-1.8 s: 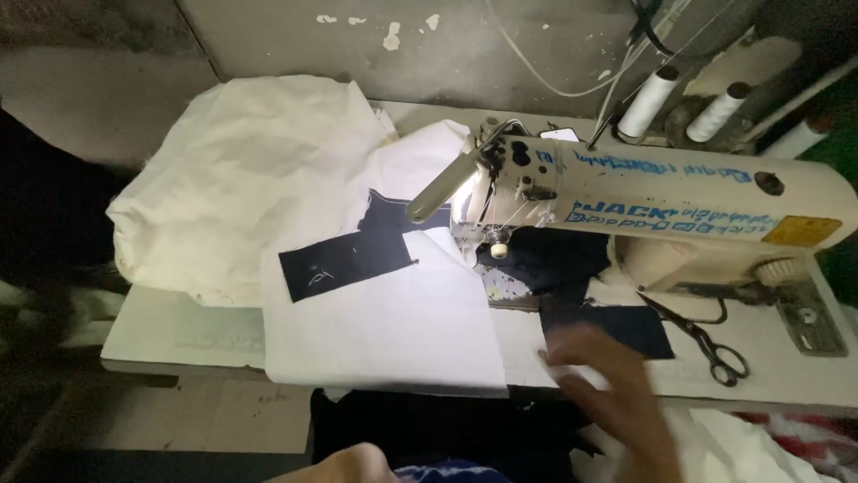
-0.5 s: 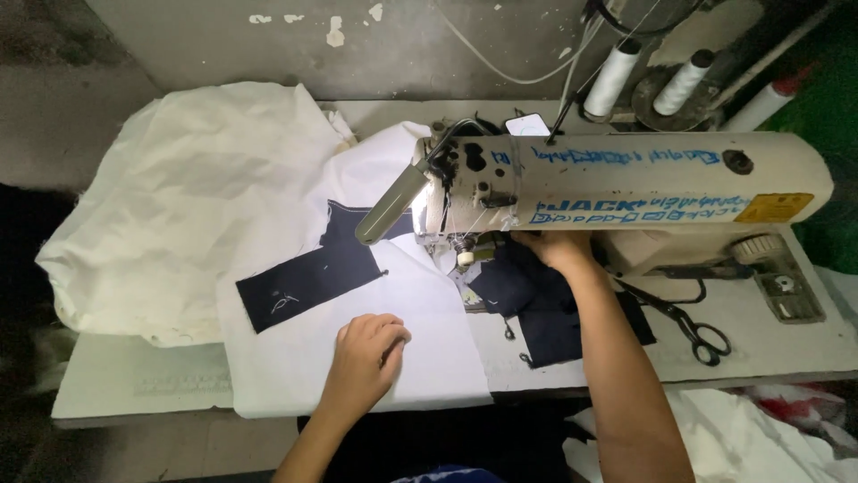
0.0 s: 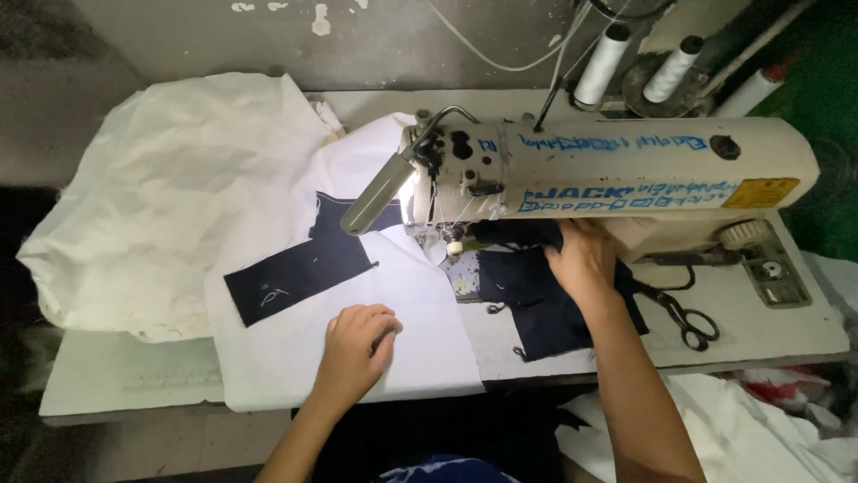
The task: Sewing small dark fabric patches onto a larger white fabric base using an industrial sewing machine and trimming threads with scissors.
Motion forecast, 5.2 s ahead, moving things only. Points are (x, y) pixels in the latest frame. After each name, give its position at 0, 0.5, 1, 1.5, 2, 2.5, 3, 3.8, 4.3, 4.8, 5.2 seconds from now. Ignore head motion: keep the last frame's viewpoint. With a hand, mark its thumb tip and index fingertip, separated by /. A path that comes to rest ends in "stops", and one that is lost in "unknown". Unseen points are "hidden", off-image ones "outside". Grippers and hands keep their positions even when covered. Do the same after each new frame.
white fabric panel: (375, 298) (367, 318) (367, 318) (336, 321) (337, 346) (345, 356) (380, 358) (381, 351) (382, 362) (383, 362) (416, 360)
dark patch with chalk mark: (298, 278) (298, 278) (298, 278) (298, 278) (338, 299) (342, 300) (372, 300) (371, 300) (379, 305) (381, 305) (367, 302)
left hand: (389, 335)/(397, 335) (495, 318)/(500, 312) (516, 288)/(522, 270) (426, 313)/(430, 307) (423, 386)/(429, 366) (262, 344)/(270, 332) (305, 326)/(293, 331) (318, 313)/(295, 306) (317, 314)/(292, 312) (322, 306)/(304, 295) (429, 309)/(430, 306)
right hand: (548, 247)/(555, 214) (525, 212)/(551, 195) (555, 224)/(567, 228) (512, 290)/(502, 282) (468, 242)/(467, 237) (425, 332)/(409, 324) (450, 296)/(450, 286) (425, 281)/(429, 275) (437, 294)/(442, 270) (434, 295)/(445, 268) (460, 301)/(439, 290)

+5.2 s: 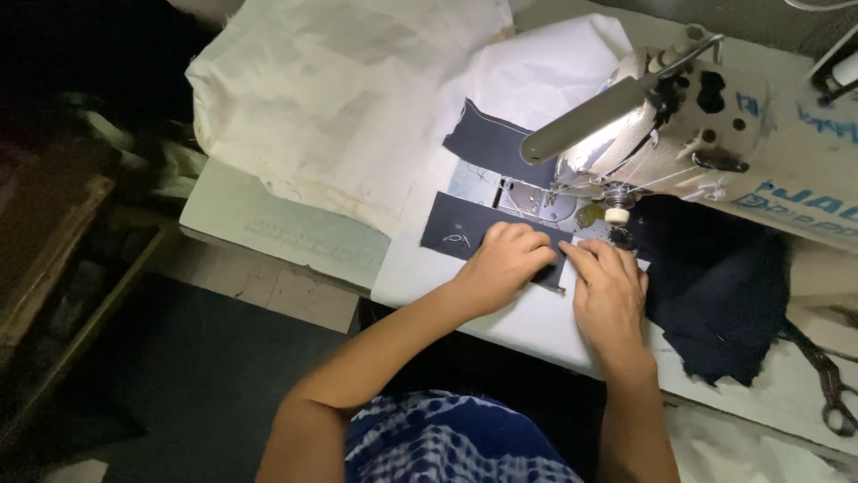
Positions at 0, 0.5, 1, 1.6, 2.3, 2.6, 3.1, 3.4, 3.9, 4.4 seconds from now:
white fabric panel: (516, 311) (486, 312) (490, 285) (503, 269) (506, 250) (508, 251) (512, 249) (577, 265) (580, 252) (579, 252)
dark patch with chalk mark: (480, 233) (455, 224) (468, 196) (469, 172) (469, 153) (469, 152) (467, 150) (491, 264) (524, 267) (525, 270)
left hand: (543, 264)/(545, 262) (517, 268)/(529, 255) (530, 237)/(536, 227) (539, 213)/(534, 209) (524, 156)/(539, 148) (526, 156)/(537, 152) (532, 143)/(558, 131) (494, 201)/(510, 188) (526, 197)/(538, 193) (546, 222)/(532, 216)
right hand: (582, 270)/(563, 249) (566, 265)/(540, 242) (585, 228)/(564, 216) (624, 235)/(602, 230) (536, 396)/(562, 417) (512, 370)/(521, 356) (537, 362)/(536, 349) (638, 341)/(768, 339) (593, 307)/(657, 284) (594, 306)/(651, 287)

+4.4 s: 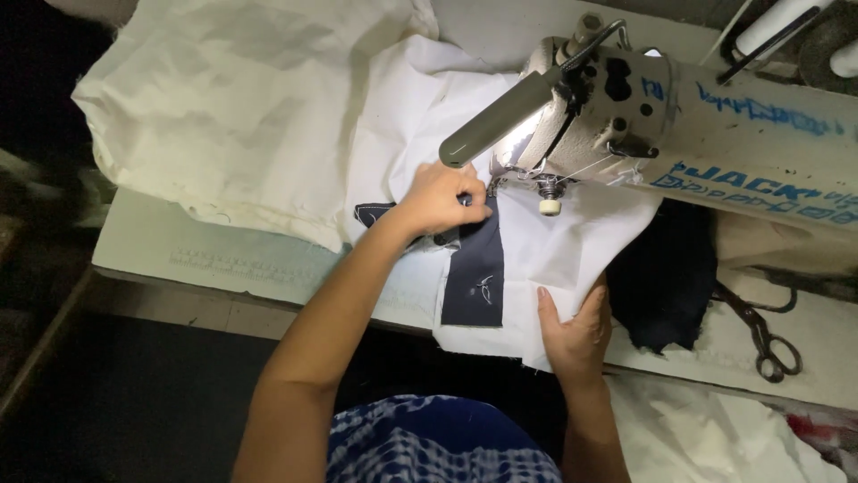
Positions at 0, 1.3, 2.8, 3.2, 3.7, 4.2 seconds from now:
white fabric panel: (523, 241) (511, 236) (499, 223) (420, 104) (382, 119) (379, 151)
dark patch with chalk mark: (475, 264) (459, 239) (463, 195) (463, 162) stops
left hand: (488, 215)/(474, 210) (435, 191)/(466, 177) (457, 243)/(471, 247) (454, 195)/(475, 209) (427, 104)/(478, 86) (299, 215)/(309, 204)
right hand: (544, 293)/(593, 268) (563, 311)/(606, 264) (564, 256)/(599, 210) (579, 196)/(589, 181) (590, 177)/(615, 158) (584, 202)/(603, 187)

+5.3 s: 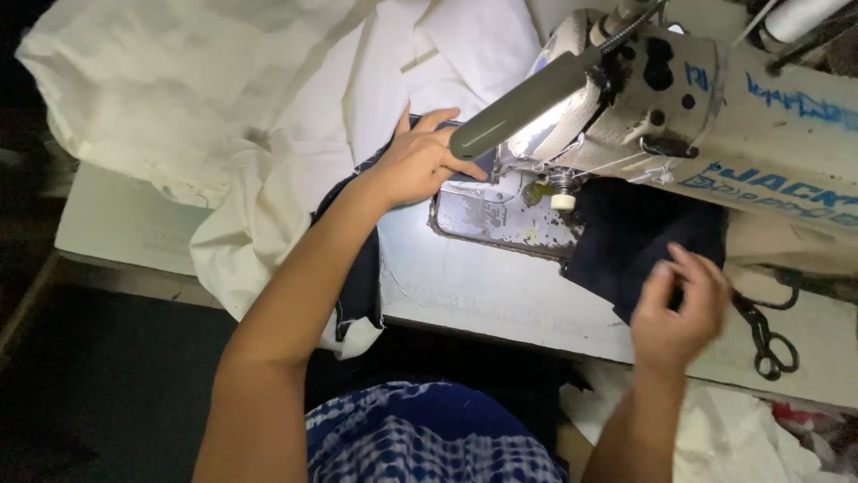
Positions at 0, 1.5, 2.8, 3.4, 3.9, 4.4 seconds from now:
white fabric panel: (328, 161) (333, 161) (342, 209) (550, 286) (622, 364) (716, 466)
dark patch with chalk mark: (436, 141) (440, 212) (406, 287) hidden hidden hidden
black metal scissors: (757, 325) (670, 367) (759, 338) (757, 347) stops
white fabric panel: hidden hidden hidden (214, 144) (228, 102) (216, 95)
left hand: (446, 162)/(485, 179) (442, 175)/(414, 164) (395, 271)/(398, 266) (605, 462)/(651, 474) (320, 201)/(316, 165) (296, 170)/(314, 166)
right hand: (669, 262)/(676, 250) (657, 413)/(650, 407) (762, 387)/(776, 382) (631, 414)/(625, 354) unknown

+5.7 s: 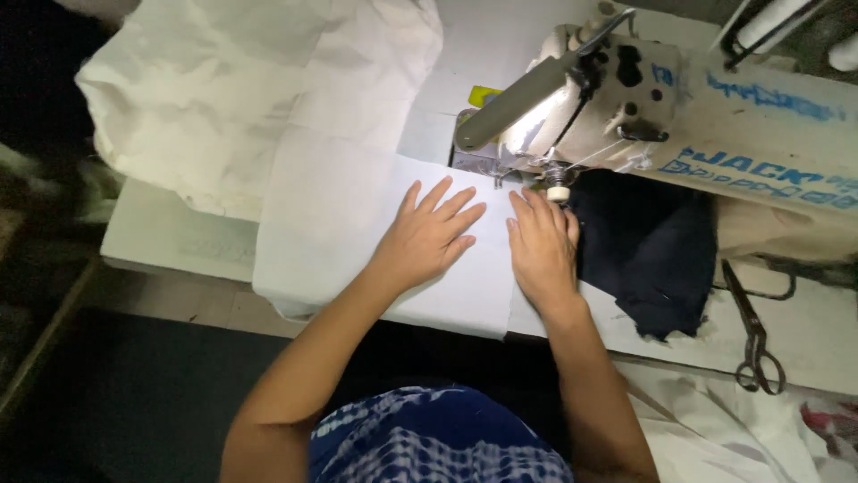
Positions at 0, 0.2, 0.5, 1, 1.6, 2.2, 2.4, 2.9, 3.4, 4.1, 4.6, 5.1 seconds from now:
plain dark rectangular patch: hidden hidden hidden hidden (683, 241) (569, 266) (594, 266) (605, 257) (617, 251) (463, 265) (446, 271) (442, 215)
left hand: (472, 239)/(482, 207) (466, 235)/(479, 218) (463, 232)/(480, 220) (554, 285)/(570, 279) (620, 273)/(633, 253) (550, 278)/(569, 221) (564, 287)/(587, 225) (562, 278)/(589, 219) (565, 283)/(594, 221) (398, 211)/(430, 216) (391, 251)/(398, 215) (379, 198)/(391, 163)
right hand: (511, 223)/(510, 197) (531, 242)/(524, 226) (664, 290)/(657, 272) (684, 290)/(687, 282) (728, 237)/(708, 220) (609, 293)/(608, 284) (645, 270)/(636, 250) (639, 267)/(653, 248) (651, 273)/(665, 255) (496, 304)/(468, 292) (514, 271)/(517, 245) (511, 221)/(526, 213)

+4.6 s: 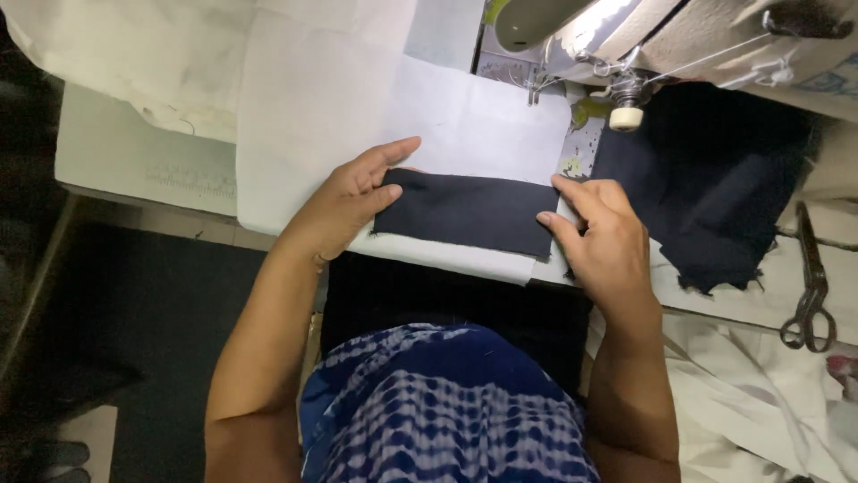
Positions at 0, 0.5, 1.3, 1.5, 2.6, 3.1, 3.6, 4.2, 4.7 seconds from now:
white fabric panel: (369, 121) (369, 121) (369, 121) (369, 121) (358, 169) (354, 157) (388, 185) stops
plain dark rectangular patch: (465, 212) (464, 141) (463, 172) (453, 172) (423, 107) (418, 93) (443, 118) stops
left hand: (399, 187)/(408, 140) (383, 117)/(399, 67) (391, 147)/(408, 141) (384, 136)/(401, 132) (483, 127)/(520, 128) (475, 109)/(503, 114) (361, 100)/(355, 73) (358, 92)/(340, 59) (355, 89)/(346, 62)
right hand: (547, 214)/(555, 182) (551, 150)/(572, 140) (537, 163)/(529, 137) (533, 162)/(530, 121) (647, 110)/(652, 109) (596, 113)/(598, 110) (529, 153)/(531, 134) stops

